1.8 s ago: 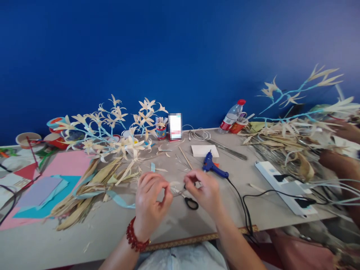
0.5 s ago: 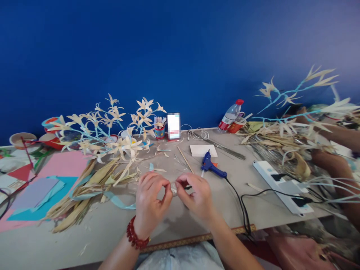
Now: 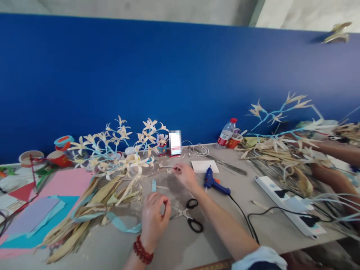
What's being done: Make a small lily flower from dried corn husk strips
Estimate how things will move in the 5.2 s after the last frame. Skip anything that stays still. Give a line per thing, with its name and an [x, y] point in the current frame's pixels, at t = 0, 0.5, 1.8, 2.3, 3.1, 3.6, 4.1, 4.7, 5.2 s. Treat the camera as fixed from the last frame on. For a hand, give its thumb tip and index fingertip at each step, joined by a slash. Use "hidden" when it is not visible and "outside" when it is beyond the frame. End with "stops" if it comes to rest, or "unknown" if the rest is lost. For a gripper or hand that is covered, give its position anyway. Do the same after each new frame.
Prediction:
black-handled scissors: [186, 214] [186, 214] [186, 214] [186, 214] [191, 220] [181, 243] [183, 248] [184, 243] [184, 246]
narrow corn husk strip: hidden [182, 170] [173, 214] [170, 211] [163, 209] [167, 213] [171, 217] stops
left hand: [166, 202]/[169, 206] [168, 205]/[171, 210] [167, 215]/[174, 215] [173, 219]/[173, 222] [164, 214]/[161, 222] [168, 219]/[166, 227] [172, 223]/[171, 231] [172, 218]/[172, 221] [172, 216]/[170, 221]
right hand: [174, 170]/[173, 172] [185, 178]/[183, 179] [177, 218]/[178, 221] [179, 223]/[177, 227] [204, 223]/[201, 219] [180, 250]/[188, 248] [181, 254]/[189, 253] [185, 249]/[187, 248] [187, 261]/[187, 253]

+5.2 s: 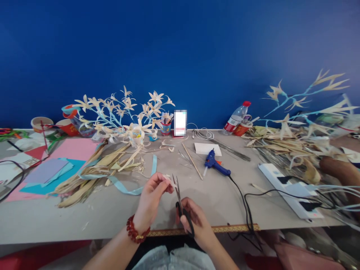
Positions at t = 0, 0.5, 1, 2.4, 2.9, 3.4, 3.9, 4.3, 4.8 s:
left hand: [171, 180]/[169, 184] [170, 181]/[168, 185] [169, 181]/[166, 184] [170, 180]/[168, 185] [170, 180]/[167, 183] [170, 180]/[167, 183] [172, 182]/[168, 186] [173, 185]/[169, 189] [173, 188]/[168, 189]

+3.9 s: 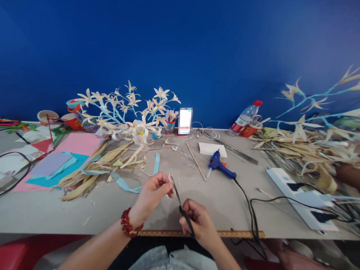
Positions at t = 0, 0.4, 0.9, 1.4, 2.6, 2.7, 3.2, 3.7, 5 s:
black-handled scissors: [181, 205] [181, 205] [182, 207] [190, 193] [192, 182] [186, 192] [181, 200] stops
narrow corn husk strip: [170, 179] [172, 181] [172, 184] [173, 193] [171, 181] [169, 179] [170, 180] [170, 181] [171, 186]
left hand: [175, 183]/[170, 187] [176, 187]/[172, 190] [176, 189]/[171, 191] [176, 194]/[172, 195] [174, 183]/[173, 188] [172, 181]/[172, 186] [174, 181]/[172, 187] [173, 182]/[171, 188] [175, 189]/[170, 193]
right hand: [176, 217]/[186, 218] [182, 219]/[186, 217] [181, 218]/[187, 218] [182, 205]/[190, 202] [179, 193]/[187, 190] [181, 202]/[185, 199] [179, 213]/[184, 210] [177, 212]/[186, 212] [179, 216]/[186, 214]

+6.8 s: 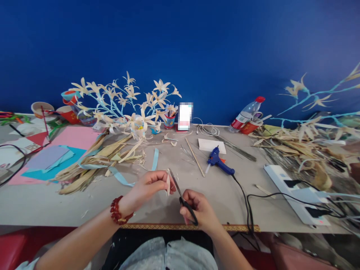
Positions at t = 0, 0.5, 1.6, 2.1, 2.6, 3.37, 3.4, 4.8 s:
black-handled scissors: [181, 197] [184, 182] [181, 173] stops
narrow corn husk strip: [168, 184] [171, 176] [170, 168] [169, 175] [172, 169] [171, 170] [171, 170] [174, 167]
left hand: [169, 185]/[168, 192] [173, 172]/[172, 182] [170, 161]/[169, 168] [173, 167]/[175, 170] [172, 168]/[170, 173] [166, 171]/[167, 174] [165, 171]/[166, 174] [171, 168]/[172, 172]
right hand: [180, 208]/[187, 206] [189, 192]/[193, 187] [175, 166]/[172, 162] [173, 178]/[169, 172] [174, 169]/[175, 172] [174, 171]/[175, 176] [174, 171]/[175, 176] [177, 168]/[176, 172]

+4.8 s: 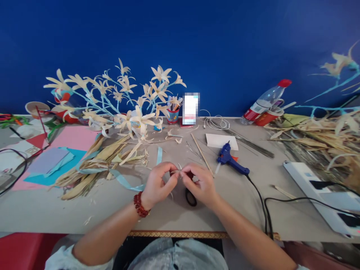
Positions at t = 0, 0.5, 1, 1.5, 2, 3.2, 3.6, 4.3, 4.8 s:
right hand: [183, 174]/[182, 178] [181, 175]/[182, 180] [183, 173]/[182, 178] [184, 172]/[183, 176] [188, 168]/[187, 172] [185, 170]/[183, 169] [188, 167]/[186, 168] [181, 172]/[180, 175] [179, 172]/[179, 175]

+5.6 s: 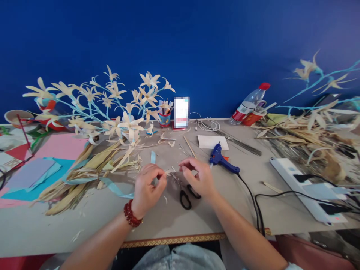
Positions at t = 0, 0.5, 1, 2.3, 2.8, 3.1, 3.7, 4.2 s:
right hand: [183, 169]/[179, 168] [179, 172]/[176, 171] [177, 173]/[175, 173] [173, 176]/[173, 180] [173, 176]/[174, 180] [180, 173]/[180, 177] [179, 172]/[178, 177] [174, 176]/[173, 179]

